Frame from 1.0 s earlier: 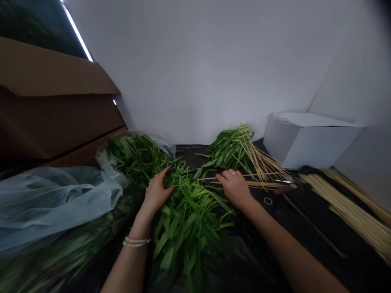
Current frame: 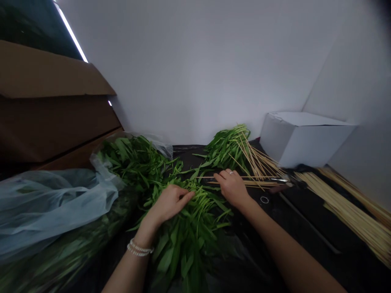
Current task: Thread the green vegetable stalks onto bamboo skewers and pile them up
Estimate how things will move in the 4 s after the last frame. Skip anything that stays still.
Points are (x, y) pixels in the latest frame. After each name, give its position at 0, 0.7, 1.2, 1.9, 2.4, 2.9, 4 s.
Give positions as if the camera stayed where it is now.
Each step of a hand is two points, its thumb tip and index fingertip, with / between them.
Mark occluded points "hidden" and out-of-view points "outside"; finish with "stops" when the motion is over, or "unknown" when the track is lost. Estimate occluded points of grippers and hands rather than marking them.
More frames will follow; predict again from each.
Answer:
bamboo skewer: (233, 177) (234, 177) (235, 177) (234, 178) (230, 182) (226, 188) (202, 180)
green vegetable stalk: hidden hidden (181, 198) (180, 184) (178, 192) (177, 188) (199, 197)
left hand: (191, 195)/(188, 204) (187, 190)/(193, 189) (188, 196)/(186, 198) (182, 179)/(182, 173) (184, 181)/(181, 180) (179, 178)/(178, 173) (200, 194)/(199, 191)
right hand: (221, 180)/(214, 176) (222, 180)/(215, 175) (222, 180)/(215, 175) (223, 177)/(216, 169) (219, 179)/(212, 171) (212, 188)/(204, 179) (205, 189)/(196, 180)

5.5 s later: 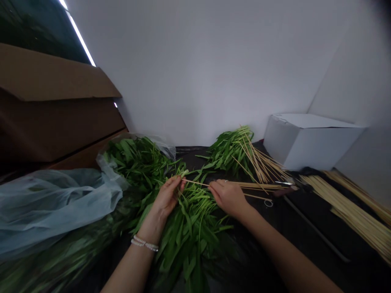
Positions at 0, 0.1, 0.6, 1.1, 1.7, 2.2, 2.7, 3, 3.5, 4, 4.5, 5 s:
bamboo skewer: (226, 190) (226, 191) (226, 194) (226, 196) (225, 197) (226, 199) (225, 200) (226, 196) (239, 172) (226, 187) (226, 190) (227, 191)
green vegetable stalk: (180, 189) (181, 189) (181, 188) (182, 190) (183, 190) (184, 191) (191, 191) (195, 188) (222, 170) (199, 185) stops
left hand: (182, 178)/(180, 177) (183, 178)/(182, 178) (181, 178)/(182, 177) (183, 178)/(182, 177) (185, 179)/(185, 179) (188, 180)/(187, 180) (196, 184)/(196, 187) (197, 187)/(197, 182) (181, 176)/(187, 176) (183, 179)/(185, 174) (184, 180)/(182, 178) (185, 179)/(185, 178)
right hand: (210, 188)/(212, 189) (211, 189)/(208, 186) (212, 191)/(204, 183) (210, 192)/(203, 185) (210, 192)/(204, 189) (211, 194)/(204, 189) (210, 195)/(204, 190) (211, 191)/(206, 186) (234, 170)/(228, 169) (216, 186)/(210, 184) (214, 188)/(207, 184) (215, 189)/(207, 183)

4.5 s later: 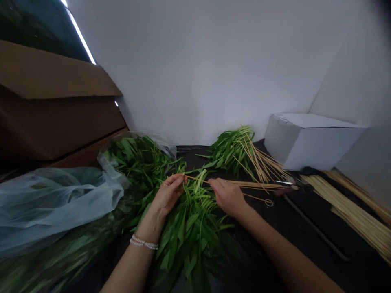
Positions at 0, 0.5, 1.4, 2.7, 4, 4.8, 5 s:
bamboo skewer: (227, 189) (228, 190) (228, 190) (228, 195) (237, 174) (230, 188) (229, 190)
green vegetable stalk: (198, 185) (198, 185) (198, 185) (197, 186) (223, 167) (201, 180) (199, 184)
green vegetable stalk: (184, 188) (185, 188) (185, 188) (186, 189) (221, 167) (199, 180) (197, 183)
left hand: (185, 178)/(183, 177) (186, 178)/(186, 177) (186, 179)/(183, 174) (186, 179)/(184, 177) (199, 191)/(201, 190) (186, 177)/(185, 173) (186, 177)/(185, 173)
right hand: (215, 187)/(208, 183) (216, 188)/(208, 182) (216, 188)/(207, 182) (213, 191)/(206, 185) (232, 170)/(227, 167) (217, 184)/(211, 178) (216, 188)/(208, 181)

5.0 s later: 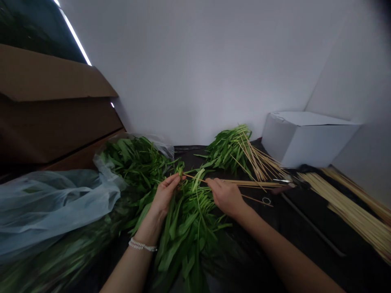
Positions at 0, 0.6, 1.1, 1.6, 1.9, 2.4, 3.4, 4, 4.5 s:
bamboo skewer: (227, 190) (227, 192) (227, 195) (226, 195) (224, 197) (231, 183) (232, 179) (227, 187) (226, 192)
green vegetable stalk: (197, 184) (195, 185) (194, 187) (194, 187) (195, 188) (207, 172) (211, 168) (200, 177) (195, 186)
green vegetable stalk: (195, 183) (193, 184) (192, 186) (192, 186) (193, 187) (205, 171) (208, 167) (198, 176) (193, 185)
green vegetable stalk: (178, 184) (179, 186) (180, 188) (181, 188) (190, 188) (201, 171) (205, 167) (195, 177) (191, 185)
left hand: (183, 178)/(183, 174) (183, 178)/(184, 176) (185, 180)/(184, 177) (185, 180)/(184, 180) (193, 185)/(192, 185) (179, 175)/(183, 176) (180, 190)/(182, 190) (177, 175)/(177, 171) (182, 178)/(182, 171)
right hand: (213, 187)/(206, 180) (213, 190)/(204, 182) (212, 192)/(203, 185) (211, 193)/(203, 185) (210, 194)/(202, 186) (221, 177)/(215, 172) (223, 175)/(218, 169) (214, 183)/(209, 177) (212, 190)/(204, 182)

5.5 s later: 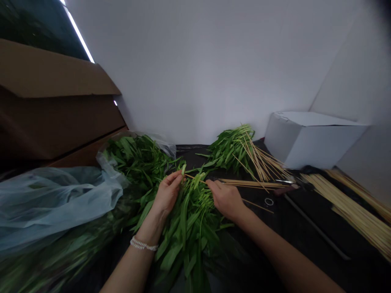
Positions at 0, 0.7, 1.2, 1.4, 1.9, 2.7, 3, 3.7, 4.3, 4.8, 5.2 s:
bamboo skewer: (228, 193) (228, 195) (227, 196) (227, 196) (226, 197) (237, 174) (236, 176) (234, 179) (223, 187) (227, 190) (228, 192)
green vegetable stalk: (197, 186) (197, 186) (197, 186) (197, 186) (197, 187) (219, 164) (216, 165) (213, 168) (198, 183) stops
green vegetable stalk: (195, 185) (195, 186) (195, 185) (195, 185) (195, 186) (217, 163) (214, 164) (211, 167) (196, 182) stops
green vegetable stalk: (194, 185) (193, 186) (193, 185) (193, 185) (193, 186) (215, 162) (212, 163) (209, 166) (194, 181) stops
green vegetable stalk: (183, 178) (184, 181) (185, 181) (186, 182) (192, 185) (212, 161) (210, 162) (207, 165) (192, 180) stops
green vegetable stalk: hidden hidden hidden hidden hidden hidden hidden (178, 185) (171, 174) (181, 177) (182, 177)
left hand: (184, 176)/(184, 172) (186, 178)/(185, 174) (187, 180)/(187, 179) (188, 180)/(188, 179) (193, 184)/(193, 183) (183, 182)/(187, 179) (181, 184)/(187, 180) (183, 185)/(183, 186) (176, 173)/(175, 168) (184, 177)/(183, 173) (184, 177)/(183, 174)
right hand: (214, 191)/(206, 183) (214, 192)/(205, 184) (213, 193)/(204, 185) (213, 193)/(204, 185) (212, 194)/(204, 187) (230, 171)/(226, 167) (229, 172)/(224, 168) (226, 175)/(221, 170) (215, 187)/(207, 181) stops

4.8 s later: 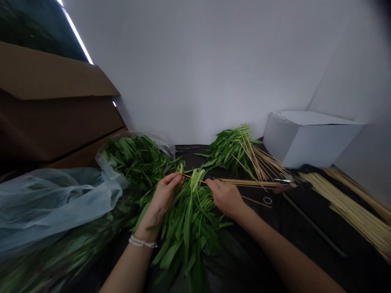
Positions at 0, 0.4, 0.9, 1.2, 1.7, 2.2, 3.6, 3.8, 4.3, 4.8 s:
bamboo skewer: (226, 190) (227, 191) (226, 193) (226, 193) (226, 194) (208, 170) (254, 153) stops
green vegetable stalk: (197, 184) (197, 184) (196, 185) (196, 186) (196, 185) (171, 178) hidden hidden hidden hidden
green vegetable stalk: (195, 183) (195, 183) (194, 184) (195, 185) (195, 185) (169, 177) hidden hidden hidden hidden
green vegetable stalk: (194, 182) (194, 182) (193, 183) (193, 184) (193, 185) (167, 176) hidden hidden hidden hidden
green vegetable stalk: (192, 181) (192, 181) (191, 183) (192, 184) (192, 185) (165, 175) hidden hidden hidden hidden
green vegetable stalk: (180, 177) (181, 177) (184, 181) (185, 182) (187, 182) (162, 174) hidden hidden hidden hidden
left hand: (183, 177)/(182, 173) (183, 177)/(182, 174) (187, 180)/(186, 178) (188, 182)/(188, 179) (192, 183)/(191, 178) (175, 173)/(173, 173) (189, 182)/(188, 171) (189, 182)/(189, 175) (189, 181)/(189, 178) (202, 198)/(201, 200)
right hand: (214, 189)/(205, 182) (214, 190)/(206, 182) (213, 192)/(205, 184) (213, 193)/(204, 185) (213, 192)/(204, 185) (223, 175)/(219, 171) (258, 166)/(254, 156) (242, 168)/(239, 167) (234, 181)/(234, 183) (231, 179)/(230, 179)

